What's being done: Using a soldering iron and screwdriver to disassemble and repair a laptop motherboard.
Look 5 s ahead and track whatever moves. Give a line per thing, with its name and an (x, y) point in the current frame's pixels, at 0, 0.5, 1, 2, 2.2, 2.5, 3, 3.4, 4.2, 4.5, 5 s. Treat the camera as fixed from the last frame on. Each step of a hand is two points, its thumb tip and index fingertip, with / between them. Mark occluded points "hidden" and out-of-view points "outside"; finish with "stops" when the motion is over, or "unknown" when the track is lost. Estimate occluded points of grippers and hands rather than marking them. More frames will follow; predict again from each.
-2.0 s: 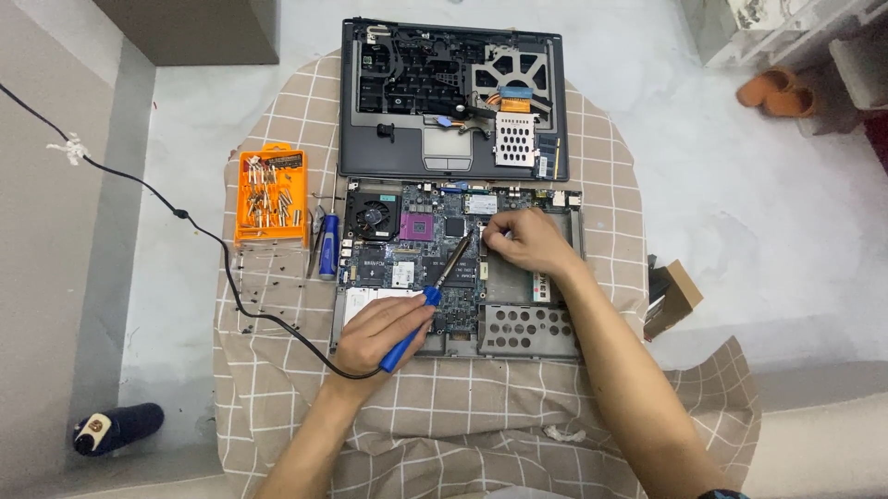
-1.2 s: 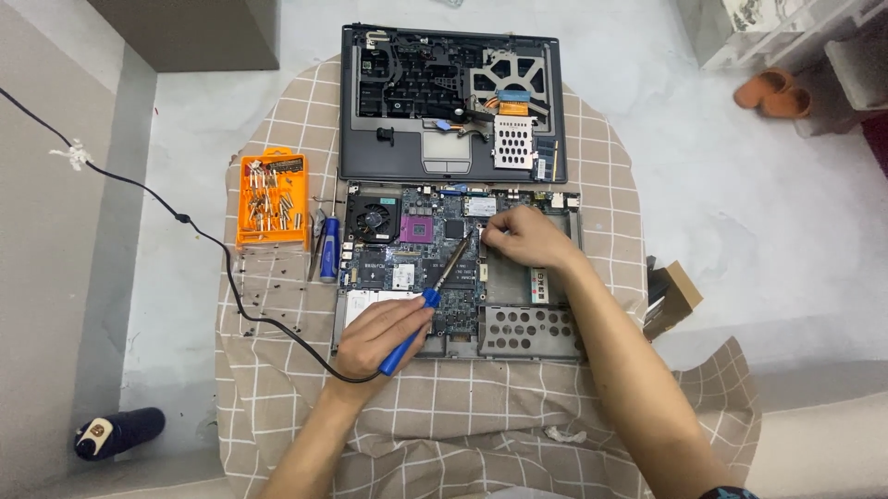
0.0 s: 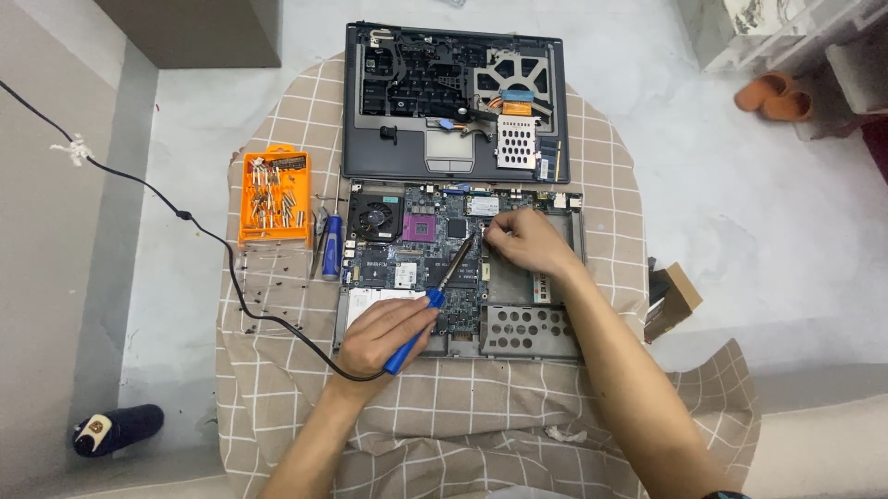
blue-handled soldering iron: (434, 299) (424, 293) (416, 301) (429, 306) stops
left hand: (428, 323)/(435, 314) (419, 317)/(424, 307) (411, 328)/(410, 318) (418, 337)/(426, 321) stops

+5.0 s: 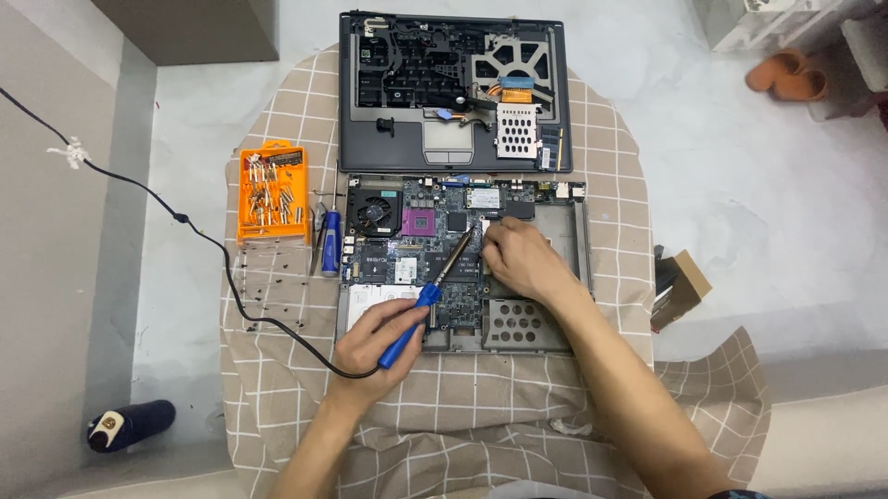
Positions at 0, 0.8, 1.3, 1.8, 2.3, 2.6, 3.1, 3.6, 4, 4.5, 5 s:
left hand: (417, 325)/(427, 311) (422, 320)/(431, 306) (421, 318)/(430, 305) (421, 321)/(430, 307) (420, 321)/(429, 308) (420, 320)/(429, 307) (418, 328)/(427, 314) (420, 328)/(432, 314) (421, 327)/(433, 311) (416, 332)/(417, 307) (410, 329)/(408, 304)
right hand: (489, 241)/(489, 248) (490, 242)/(491, 250) (490, 243)/(492, 251) (490, 242)/(490, 249) (491, 242)/(492, 250) (490, 242)/(491, 250) (484, 241)/(486, 248) (483, 242)/(486, 247) (482, 251)/(489, 245) (494, 260)/(495, 239) (489, 256)/(494, 239)

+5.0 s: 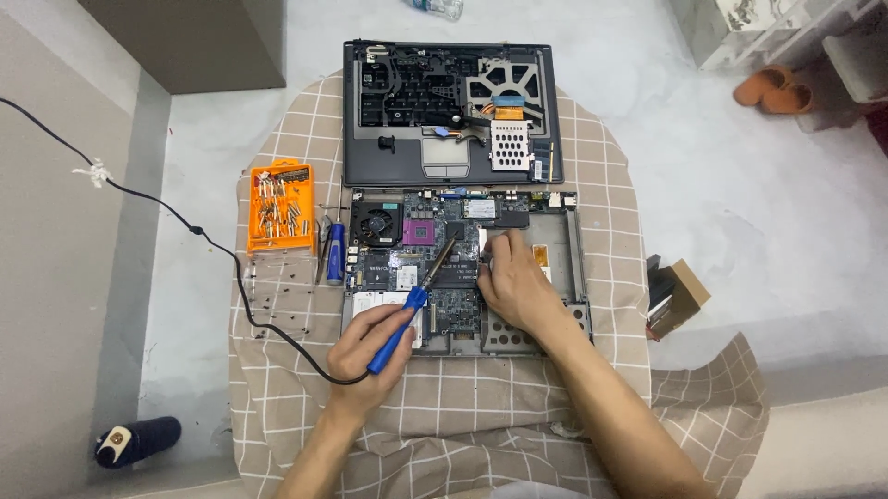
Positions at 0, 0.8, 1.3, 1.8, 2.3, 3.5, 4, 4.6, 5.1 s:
blue-handled soldering iron: (415, 299) (413, 299) (414, 299) (413, 301) (416, 300) (431, 301) stops
small purple spool of solder wire: hidden (510, 264) (525, 269) (517, 261) (511, 259) (499, 235) (503, 237) (500, 237) (495, 234)
left hand: (410, 335)/(408, 311) (409, 333)/(407, 309) (408, 334)/(406, 309) (408, 335)/(406, 311) (411, 333)/(409, 311) (423, 337)/(426, 312) (420, 337)/(422, 313) (423, 339)/(426, 314) (424, 341)/(429, 317)
right hand: (486, 266)/(490, 250) (499, 279)/(503, 246) (518, 271)/(507, 264) (507, 266)/(508, 255) (502, 261)/(504, 249) (495, 249)/(491, 223) (495, 245)/(492, 224) (499, 245)/(491, 222) (495, 243)/(480, 214)

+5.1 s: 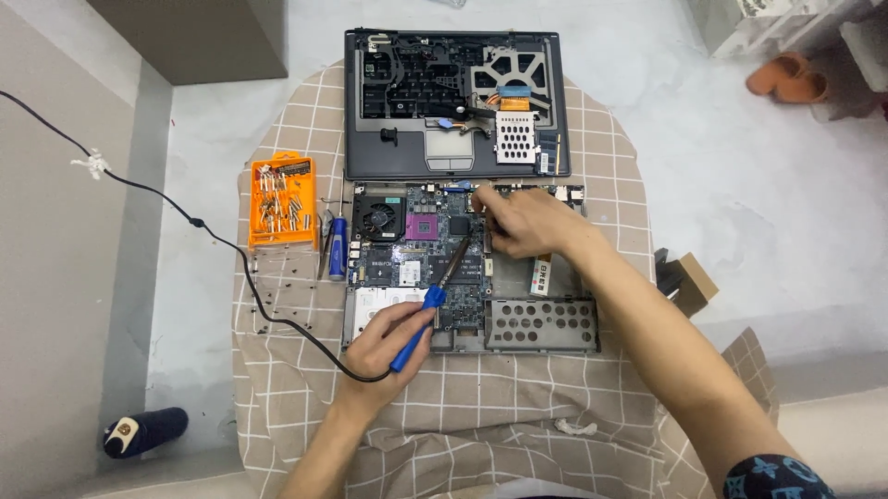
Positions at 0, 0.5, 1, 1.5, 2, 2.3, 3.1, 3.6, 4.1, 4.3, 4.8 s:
blue-handled soldering iron: (434, 298) (433, 300) (409, 325) (369, 398) (369, 385) (363, 376) (411, 303) (437, 293) stops
small purple spool of solder wire: (498, 226) (504, 226) (540, 230) (602, 279) (597, 284) (572, 277) (507, 223) (502, 222) stops
left hand: (425, 336)/(431, 312) (426, 338)/(431, 313) (397, 368)/(393, 345) (337, 455)/(334, 424) (329, 439)/(334, 401) (323, 422)/(326, 387) (402, 339)/(396, 313) (428, 324)/(434, 306) (433, 318)/(440, 304) stops
right hand: (498, 235)/(482, 206) (501, 240)/(488, 207) (524, 243)/(526, 205) (567, 291)/(605, 248) (560, 297)/(597, 256) (545, 293)/(566, 247) (517, 233)/(510, 209) (511, 233)/(506, 210) (506, 229)/(499, 206) stops

